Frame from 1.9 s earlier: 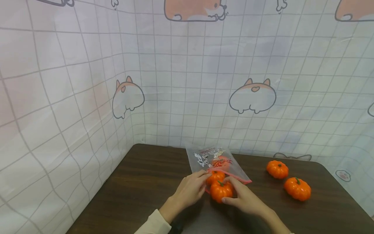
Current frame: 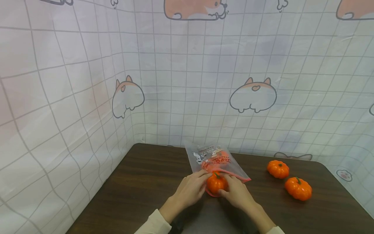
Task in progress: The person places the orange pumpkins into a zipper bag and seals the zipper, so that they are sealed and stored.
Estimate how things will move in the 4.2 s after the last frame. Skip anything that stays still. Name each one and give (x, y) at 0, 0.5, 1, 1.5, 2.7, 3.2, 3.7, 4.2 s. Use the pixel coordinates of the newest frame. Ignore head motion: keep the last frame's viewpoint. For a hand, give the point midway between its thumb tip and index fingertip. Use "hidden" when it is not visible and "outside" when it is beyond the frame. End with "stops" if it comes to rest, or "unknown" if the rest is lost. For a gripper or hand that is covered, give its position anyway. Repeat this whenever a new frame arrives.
right hand: (216, 181) (216, 179) (218, 181) (228, 178) (279, 163) (289, 167) (292, 174) (294, 179)

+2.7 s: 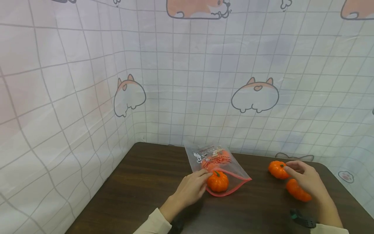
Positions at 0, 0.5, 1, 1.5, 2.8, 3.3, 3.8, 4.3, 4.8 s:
small orange pumpkin: (299, 190) (299, 190) (299, 190) (300, 189) (297, 182) (291, 177) (279, 171) (273, 170) (264, 171)
right hand: (280, 164) (291, 168) (293, 175) (295, 180) (293, 176) (285, 169) (275, 166) (269, 166) (261, 168)

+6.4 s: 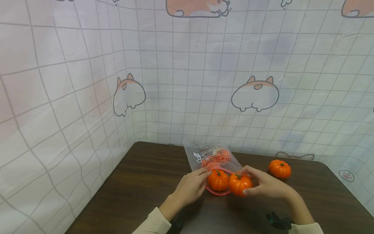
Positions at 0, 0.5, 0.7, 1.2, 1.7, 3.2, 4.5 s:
small orange pumpkin: (218, 181) (218, 181) (218, 181) (218, 181) (214, 177) (213, 171) (204, 166)
small orange pumpkin: (241, 184) (237, 188) (236, 190) (232, 192) (226, 189) (228, 180) (222, 177)
small orange pumpkin: (211, 164) (211, 164) (211, 164) (211, 164) (208, 161) (204, 157) (203, 154)
right hand: (238, 181) (235, 184) (233, 186) (229, 188) (223, 184) (229, 180) (220, 184)

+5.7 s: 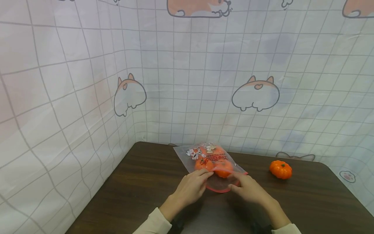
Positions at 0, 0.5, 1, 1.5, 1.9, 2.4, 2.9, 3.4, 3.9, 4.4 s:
right hand: (225, 180) (238, 171) (259, 162) (274, 162) (279, 164) stops

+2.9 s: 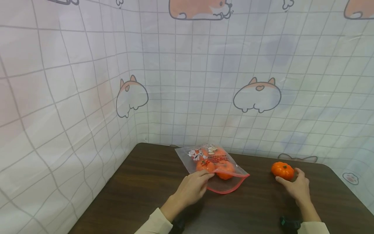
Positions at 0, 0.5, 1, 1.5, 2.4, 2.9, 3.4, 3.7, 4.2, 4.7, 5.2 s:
small orange pumpkin: (283, 171) (283, 170) (283, 171) (283, 171) (281, 172) (274, 168) (267, 165) (261, 165) (250, 167) (242, 171) (235, 177)

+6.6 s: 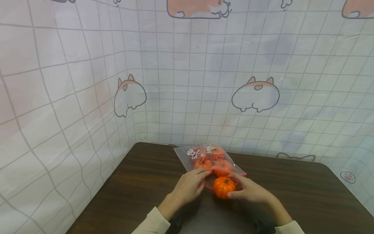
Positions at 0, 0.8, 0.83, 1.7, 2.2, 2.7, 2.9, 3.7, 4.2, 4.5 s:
small orange pumpkin: (223, 168) (223, 168) (223, 168) (223, 166) (221, 164) (220, 161) (219, 159) stops
small orange pumpkin: (224, 187) (223, 183) (223, 183) (219, 181) (218, 179) (217, 175) (218, 173) (219, 172) stops
small orange pumpkin: (203, 155) (203, 155) (203, 155) (203, 155) (203, 155) (199, 153) (196, 152) stops
small orange pumpkin: (217, 155) (217, 155) (217, 155) (217, 155) (216, 154) (212, 150) (210, 149) (208, 148) stops
left hand: (207, 173) (208, 174) (208, 174) (208, 175) (208, 175) (209, 176) (210, 177) (212, 182) (215, 183) (216, 184)
right hand: (225, 181) (223, 180) (223, 180) (223, 185) (218, 185) (218, 184) (218, 183) (225, 177) (226, 170) (230, 166)

